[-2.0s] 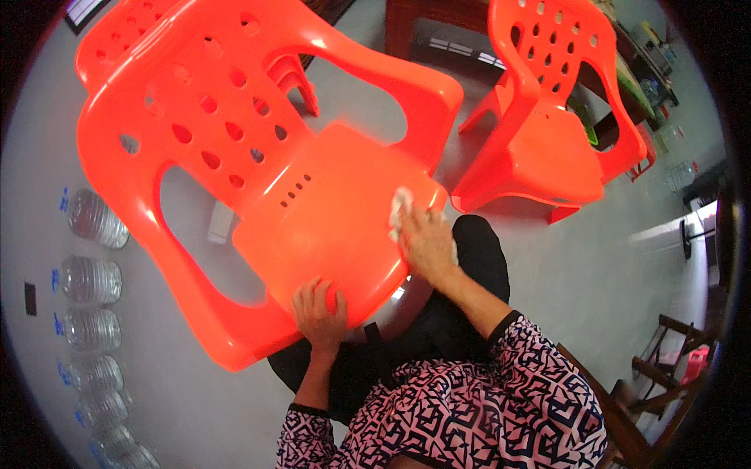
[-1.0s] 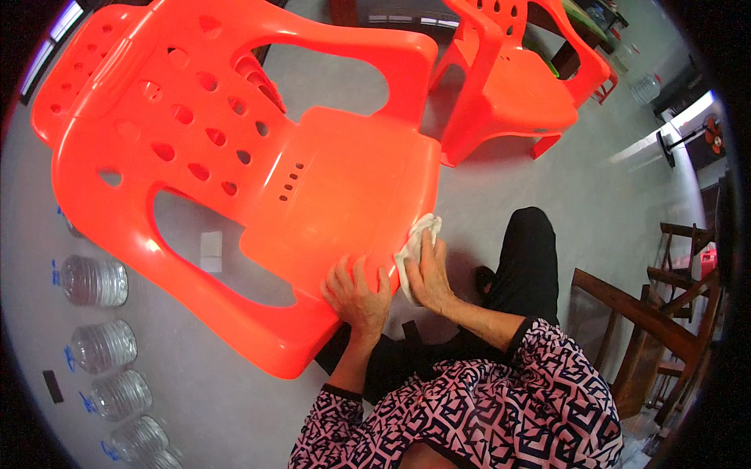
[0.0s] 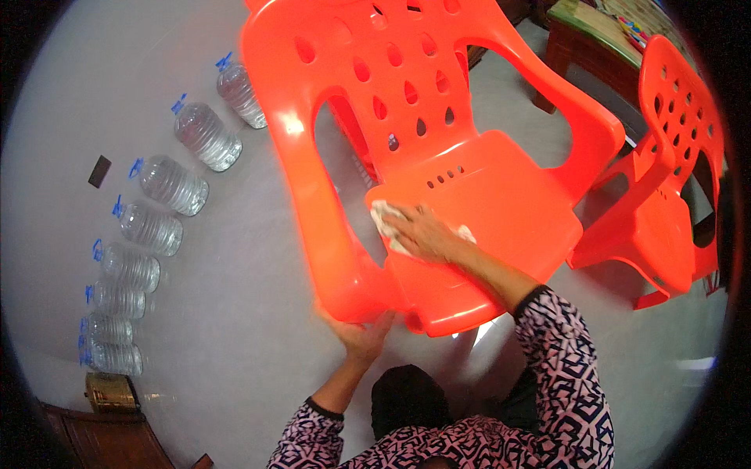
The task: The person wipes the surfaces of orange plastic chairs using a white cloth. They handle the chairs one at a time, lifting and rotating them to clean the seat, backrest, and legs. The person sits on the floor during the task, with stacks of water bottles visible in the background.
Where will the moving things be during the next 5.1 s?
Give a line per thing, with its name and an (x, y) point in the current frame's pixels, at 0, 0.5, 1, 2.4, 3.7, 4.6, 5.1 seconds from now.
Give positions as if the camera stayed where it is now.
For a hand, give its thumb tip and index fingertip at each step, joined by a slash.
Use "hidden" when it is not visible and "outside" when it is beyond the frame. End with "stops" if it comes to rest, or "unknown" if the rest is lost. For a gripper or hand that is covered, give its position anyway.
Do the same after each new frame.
orange plastic armchair: (432, 164) (429, 166) (428, 167) (410, 180) (451, 166) (461, 139) (453, 141)
white cloth: (397, 226) (408, 265) (393, 277) (328, 214) (386, 271) (478, 247) (511, 233)
left hand: (393, 310)/(359, 287) (396, 295)/(378, 266) (323, 267)/(352, 229) (332, 270)/(331, 226) (308, 210)/(348, 194) (367, 194)/(351, 168) (375, 186)/(364, 168)
right hand: (398, 238)/(387, 218) (410, 278)/(396, 262) (400, 295)/(382, 273) (303, 205)/(294, 200) (377, 293)/(378, 266) (490, 240)/(508, 218) (544, 215)/(531, 210)

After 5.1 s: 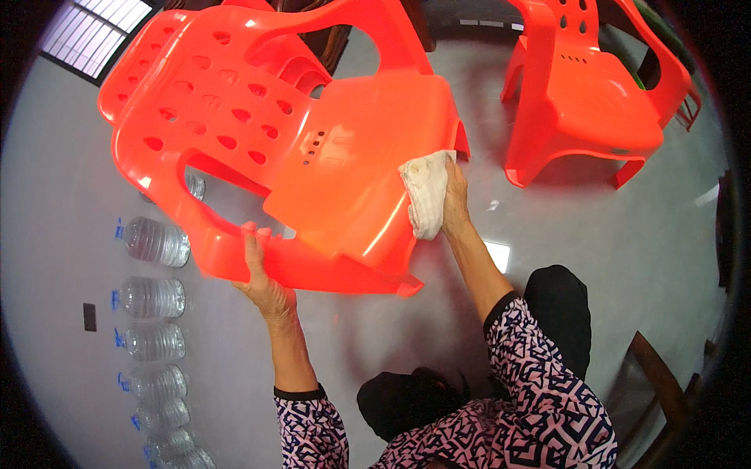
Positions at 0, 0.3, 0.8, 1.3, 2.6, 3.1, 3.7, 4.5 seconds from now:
orange plastic armchair: (305, 152) (298, 166) (280, 187) (283, 183) (239, 219) (239, 215) (217, 202) (249, 221)
white cloth: (426, 191) (426, 198) (422, 185) (415, 164) (351, 260) (273, 280) (229, 241) (326, 278)
left hand: (249, 238)/(240, 225) (229, 250)/(208, 223) (231, 227)/(215, 217) (220, 249)/(199, 237) (232, 232)/(207, 218) (191, 261)/(223, 217) (191, 272)/(210, 222) (188, 259)/(194, 213)
right hand: (448, 156)/(435, 158) (447, 162)/(431, 162) (438, 158)/(449, 139) (424, 131)/(422, 106) (348, 245)/(344, 227) (273, 278)/(253, 259) (240, 283)/(202, 257) (333, 314)/(313, 299)

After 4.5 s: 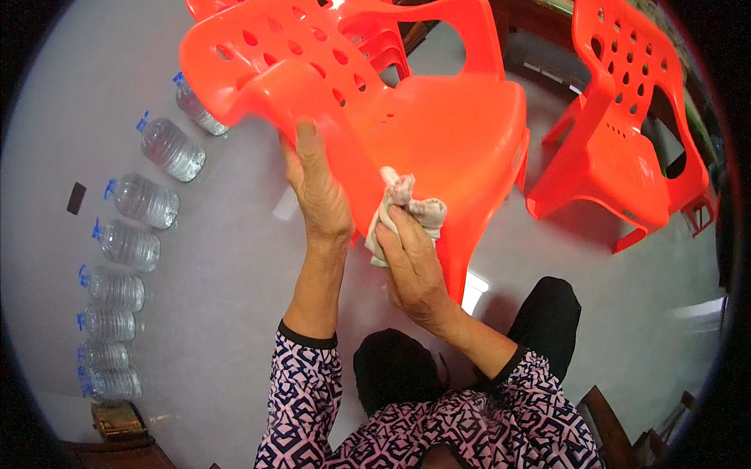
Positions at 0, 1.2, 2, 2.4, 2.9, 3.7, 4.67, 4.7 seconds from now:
orange plastic armchair: (373, 123) (378, 149) (391, 140) (391, 133) (391, 131) (357, 138) (334, 146) (335, 145)
white cloth: (401, 215) (426, 283) (447, 255) (465, 231) (465, 215) (479, 203) (501, 180) (501, 171)
left hand: (294, 126)/(304, 95) (279, 112)/(299, 84) (260, 113)/(290, 84) (260, 117)/(286, 90) (235, 154)/(274, 122) (198, 239)/(228, 188) (191, 262)/(204, 228) (192, 261)/(202, 232)
right hand: (387, 256)/(384, 228) (414, 301)/(414, 286) (432, 271)/(440, 255) (478, 205)/(490, 182) (468, 200)/(477, 172) (503, 172)/(516, 162) (508, 159)/(516, 155) (504, 154)/(515, 148)

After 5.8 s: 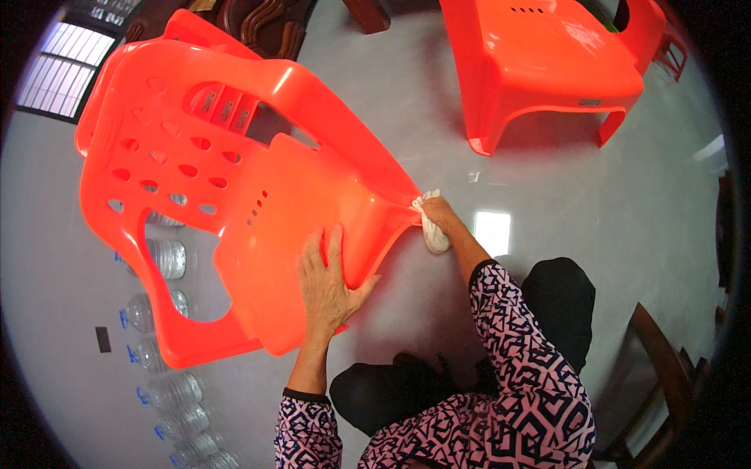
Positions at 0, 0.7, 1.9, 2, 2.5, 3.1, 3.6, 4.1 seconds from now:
orange plastic armchair: (246, 202) (234, 205) (225, 205) (225, 204) (226, 209) (229, 210) (230, 211) (217, 219)
white cloth: (431, 220) (390, 206) (350, 115) (355, 118) (279, 99) (342, 195) (311, 147) (292, 263)
left hand: (376, 277)/(336, 228) (372, 282)/(330, 232) (384, 286)/(340, 235) (388, 284)/(343, 233) (391, 287)/(349, 235) (361, 298)/(321, 263) (347, 304)/(307, 273) (320, 306)/(291, 294)
right hand: (413, 200)/(418, 208) (381, 184)/(376, 175) (337, 55)/(320, 59) (349, 64)/(333, 66) (289, 137)/(269, 126) (341, 235)/(327, 226) (276, 174)/(272, 159) (306, 263)/(281, 266)

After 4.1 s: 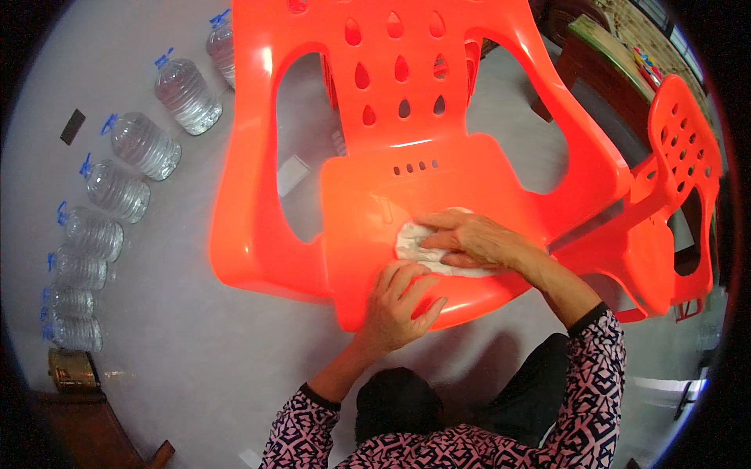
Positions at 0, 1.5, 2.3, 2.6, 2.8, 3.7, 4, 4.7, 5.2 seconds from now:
orange plastic armchair: (411, 147) (422, 150) (425, 146) (423, 147) (428, 147) (465, 183) (466, 186) (476, 190) (474, 188)
white cloth: (432, 246) (439, 305) (501, 247) (606, 159) (599, 158) (600, 278) (573, 179) (574, 308) (555, 352)
left hand: (441, 304)/(432, 277) (412, 295)/(388, 265) (411, 290)/(408, 259) (413, 294)/(408, 266) (412, 294)/(407, 266) (504, 354)/(513, 291) (560, 352)/(552, 286) (528, 342)/(519, 304) (501, 358)/(500, 324)
right hand: (444, 256)/(419, 239) (396, 311)/(368, 295) (512, 272)/(506, 259) (597, 166)/(607, 147) (576, 132)/(578, 107) (592, 298)/(593, 265) (566, 179)/(563, 161) (589, 290)/(565, 268) (567, 340)/(539, 338)

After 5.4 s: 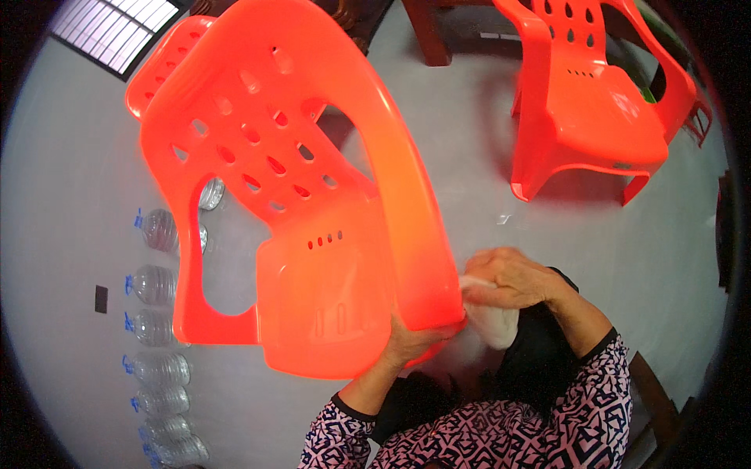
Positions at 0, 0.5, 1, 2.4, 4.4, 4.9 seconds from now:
orange plastic armchair: (311, 211) (287, 221) (292, 222) (253, 228) (265, 233) (268, 229)
white cloth: (490, 314) (384, 201) (267, 24) (160, 169) (283, 165) (289, 140)
left hand: (460, 324)/(446, 273) (471, 326)/(417, 241) (200, 297)/(164, 280) (206, 309)/(184, 287) (202, 304)/(179, 286) (201, 302)/(179, 285)
right hand: (467, 287)/(472, 278) (397, 203)/(379, 185) (289, 39)/(271, 24) (165, 165)/(141, 160) (299, 177)/(277, 164) (306, 151)/(287, 132)

